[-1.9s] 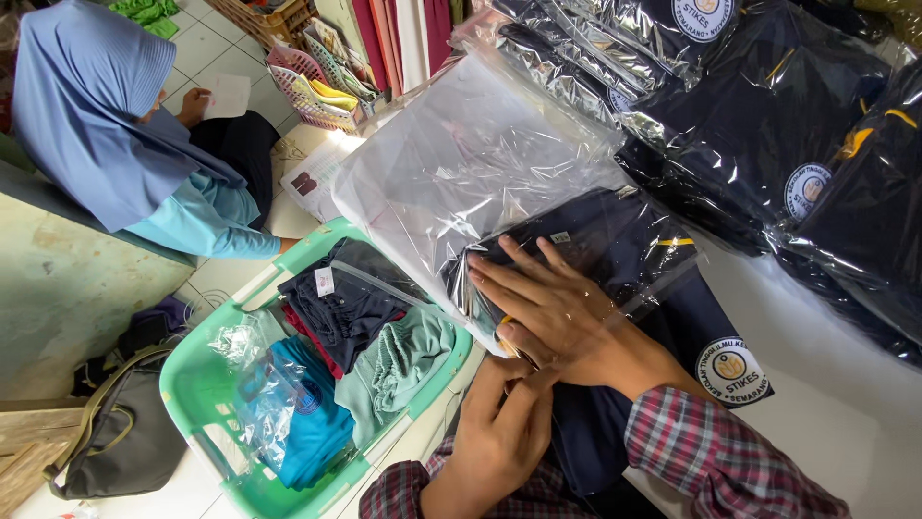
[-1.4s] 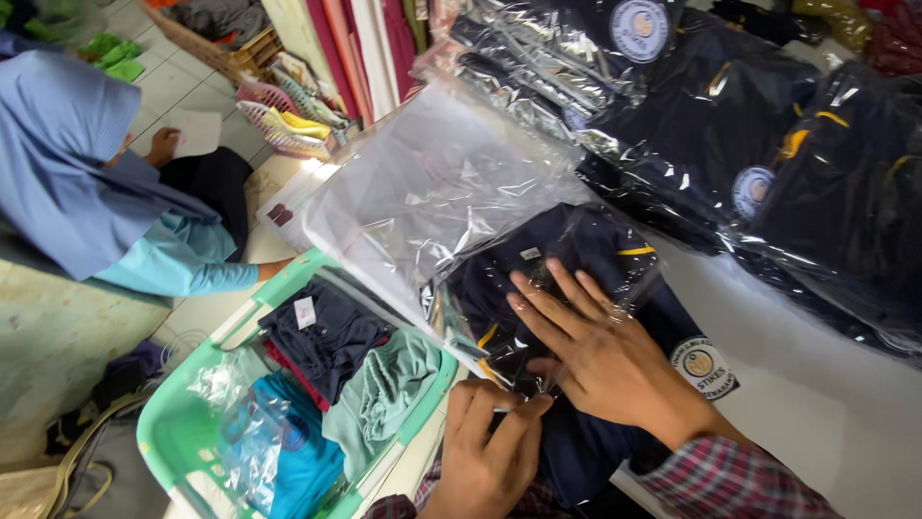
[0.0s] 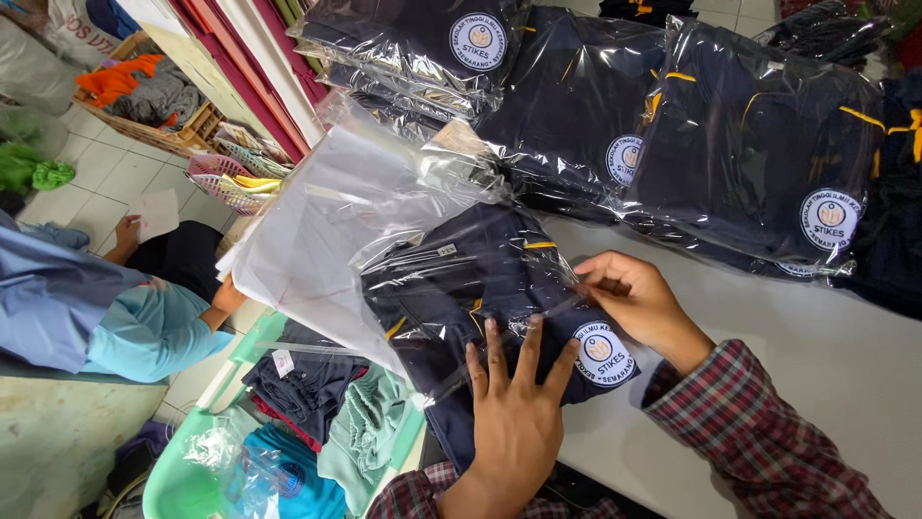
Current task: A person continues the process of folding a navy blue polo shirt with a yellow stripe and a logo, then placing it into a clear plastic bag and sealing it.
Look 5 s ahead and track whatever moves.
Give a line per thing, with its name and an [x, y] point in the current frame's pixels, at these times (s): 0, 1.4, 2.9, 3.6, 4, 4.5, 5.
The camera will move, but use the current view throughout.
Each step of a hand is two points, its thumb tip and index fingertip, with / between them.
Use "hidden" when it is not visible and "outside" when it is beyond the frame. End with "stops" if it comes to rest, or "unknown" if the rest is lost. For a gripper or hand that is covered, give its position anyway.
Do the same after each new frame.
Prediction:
folded navy polo uniform with yellow stripe: [497, 324] [508, 324] [459, 185] [448, 187] [451, 187] [459, 192] [427, 125]
clear plastic bag: [468, 288] [491, 289] [454, 244] [450, 244] [451, 248] [457, 245] [435, 208]
left hand: [546, 391]/[575, 349] [486, 474]/[493, 458] [355, 234]/[337, 201] [316, 217]/[314, 207] [306, 228]/[288, 200] [353, 233]/[365, 234] [281, 175]/[302, 168]
right hand: [577, 295]/[573, 281] [600, 316]/[605, 314] [570, 185]/[552, 158] [556, 171]/[554, 162] [556, 178]/[558, 165] [553, 182]/[558, 174] [568, 84]/[565, 59]

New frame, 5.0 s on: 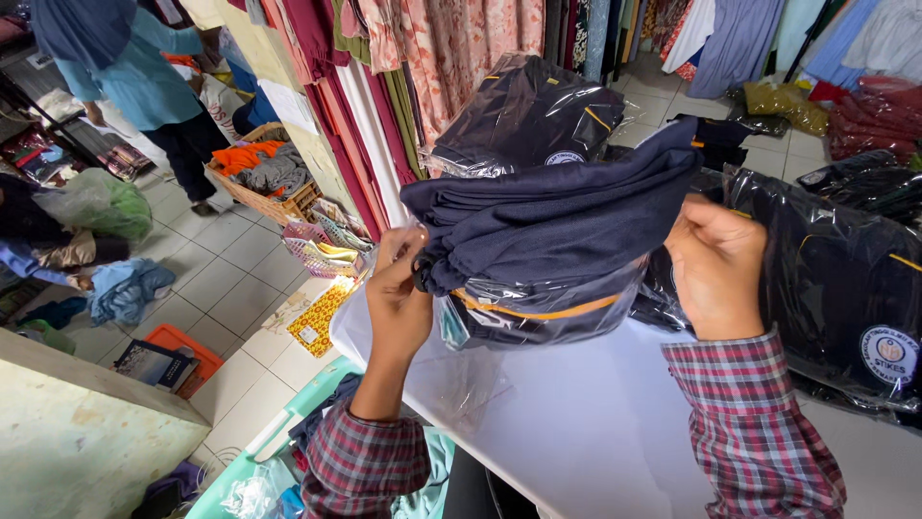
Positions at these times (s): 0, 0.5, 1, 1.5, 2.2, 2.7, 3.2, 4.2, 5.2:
folded navy polo uniform with yellow stripe: [545, 238] [547, 306] [558, 302] [565, 309] [567, 313] [567, 308] [562, 308] [558, 306] [589, 425]
clear plastic bag: [542, 300] [545, 341] [555, 345] [565, 351] [562, 343] [566, 328] [562, 302] [558, 299] [589, 432]
left hand: [435, 262]/[447, 258] [443, 309]/[419, 286] [466, 301]/[459, 281] [496, 347]/[497, 319] [430, 306]/[420, 259] [462, 302]/[457, 293] [441, 278]/[434, 275] [498, 324]/[479, 270] [569, 514]/[568, 510]
right hand: [655, 220]/[654, 203] [656, 265]/[656, 258] [663, 298]/[678, 273] [668, 294]/[680, 288] [674, 298]/[666, 260] [682, 280]/[705, 278] [697, 241]/[740, 253] [668, 306]/[649, 251] [704, 481]/[673, 454]

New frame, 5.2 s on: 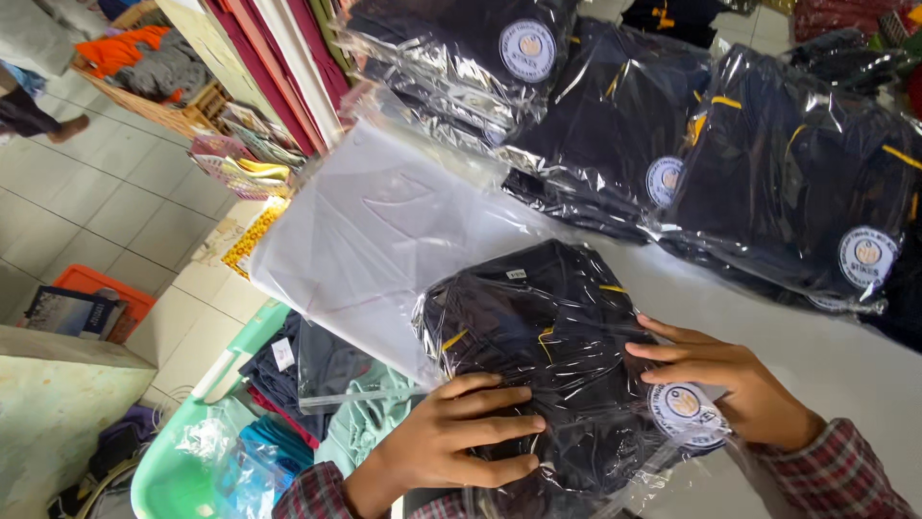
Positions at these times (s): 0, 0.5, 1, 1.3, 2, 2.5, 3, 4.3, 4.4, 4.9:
folded navy polo uniform with yellow stripe: [555, 368] [576, 381] [546, 362] [544, 368] [590, 389] [601, 362] [600, 411] [604, 403] [609, 400] [587, 393]
clear plastic bag: [555, 375] [576, 388] [547, 365] [544, 371] [594, 401] [603, 343] [600, 392] [607, 389] [612, 386] [589, 382]
left hand: [533, 467]/[533, 467] [528, 457]/[526, 362] [573, 426]/[545, 324] [563, 430]/[536, 326] [524, 492]/[548, 458] [467, 304]/[473, 261] [488, 339]/[485, 313] [645, 270]/[642, 261] [650, 265]/[649, 258] [589, 236]/[593, 233]
right hand: [669, 404]/[641, 382] [691, 367]/[662, 317] [572, 369]/[553, 313] [583, 367]/[558, 317] [711, 401]/[678, 356] [733, 278]/[714, 277] [668, 286]/[675, 318] [657, 262]/[647, 257] [657, 262]/[648, 258] [601, 236]/[591, 235]

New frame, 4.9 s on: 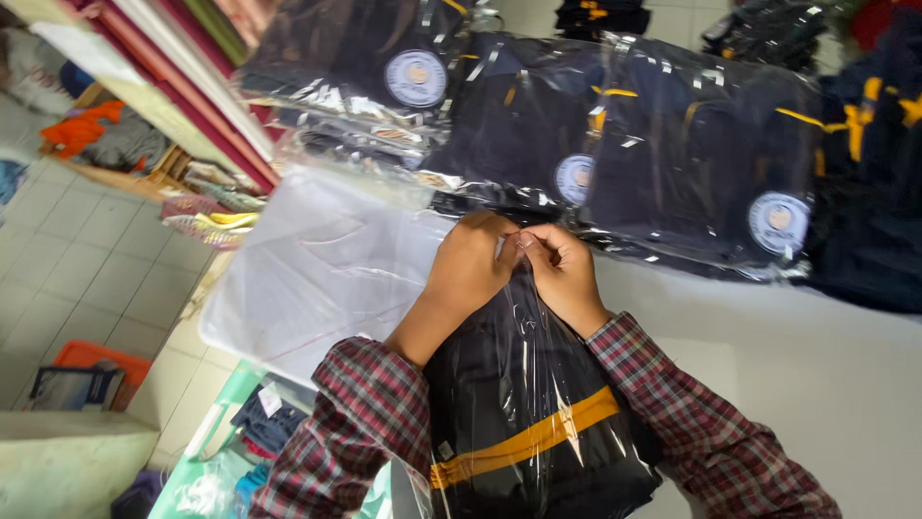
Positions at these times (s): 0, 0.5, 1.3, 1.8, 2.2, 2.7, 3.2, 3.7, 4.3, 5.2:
folded navy polo uniform with yellow stripe: [526, 404] [494, 383] [489, 387] [466, 387] [463, 382] [463, 391] [468, 389] [465, 389] stops
clear plastic bag: [526, 392] [493, 374] [489, 376] [467, 376] [463, 372] [463, 380] [468, 377] [465, 377] [458, 376] [455, 373]
left hand: [513, 246]/[518, 243] [483, 233]/[477, 232] [460, 217]/[458, 215] [406, 225]/[413, 224] [417, 253]/[417, 256] [413, 238]/[414, 241] [421, 255]/[419, 247] [419, 256]/[419, 253] [378, 232]/[383, 229] [313, 243]/[316, 243]
right hand: [527, 245]/[517, 245] [497, 238]/[488, 237] [503, 233]/[496, 233] [507, 233]/[498, 235] [514, 246]/[510, 237] [452, 294]/[440, 269] stops

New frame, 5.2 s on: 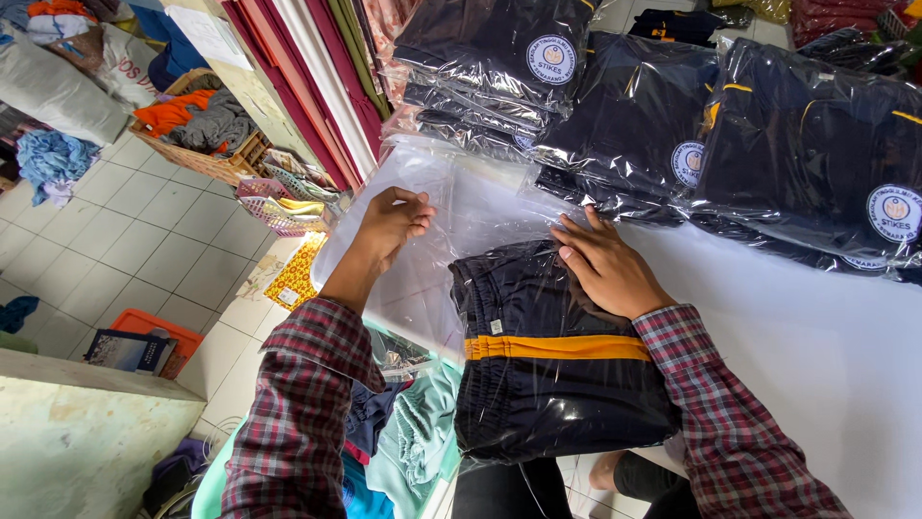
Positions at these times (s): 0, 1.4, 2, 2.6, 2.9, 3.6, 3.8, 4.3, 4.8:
left hand: [425, 206]/[425, 208] [431, 242]/[421, 261] [430, 264]/[427, 262] [429, 260]/[433, 258] [431, 261]/[432, 254] [424, 253]/[433, 248] [427, 258]/[430, 256] [433, 269]/[437, 267] [430, 234]/[437, 255]
right hand: [564, 256]/[552, 240] [604, 231]/[602, 212] [612, 233]/[616, 228] [629, 233]/[619, 228] [627, 236]/[619, 233] [623, 232]/[618, 225] [628, 238]/[620, 232] [644, 250]/[628, 245] [629, 244]/[624, 232]

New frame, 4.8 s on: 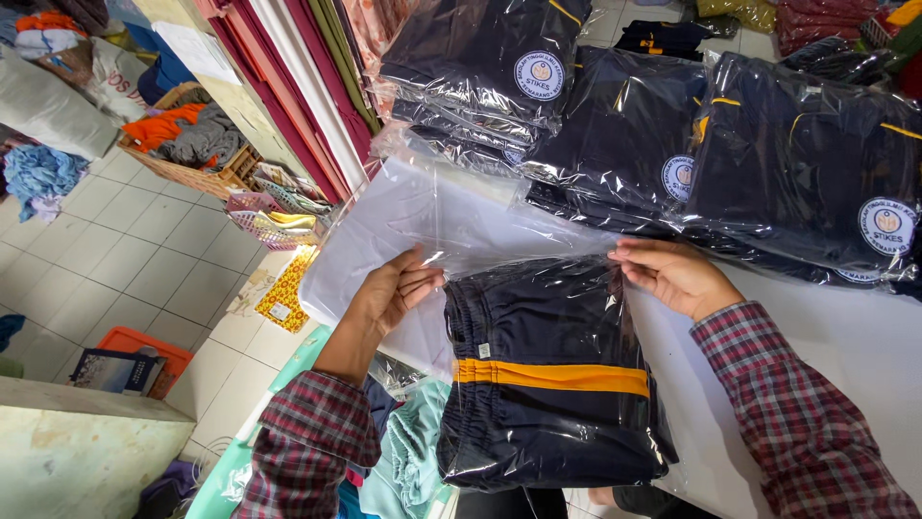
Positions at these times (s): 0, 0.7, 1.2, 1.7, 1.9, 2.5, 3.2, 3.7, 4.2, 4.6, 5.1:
folded navy polo uniform with yellow stripe: [550, 375] [549, 374] [552, 379] [556, 379] [559, 377] [560, 376] [559, 377] [670, 339] [755, 418] [757, 413] [753, 396]
clear plastic bag: [550, 369] [549, 370] [553, 376] [556, 379] [559, 377] [560, 373] [560, 374] [671, 335] [755, 418] [757, 413] [753, 396]
left hand: [421, 251]/[429, 272] [426, 277]/[427, 266] [436, 304]/[422, 289] [567, 334]/[539, 282] [566, 335]/[537, 283] [565, 330]/[538, 285] [510, 391]/[450, 356] [599, 378]/[569, 359] [589, 379]/[681, 362] [770, 429]/[752, 346] [750, 425]/[745, 347]
right hand: [624, 257]/[618, 245] [638, 258]/[630, 239] [628, 286]/[650, 246] [582, 321]/[573, 275] [565, 337]/[556, 288] [561, 335]/[557, 297] [615, 357]/[629, 360] [774, 366]/[797, 325] [855, 456]/[853, 431] [805, 441]/[813, 375] [775, 431]/[784, 371]

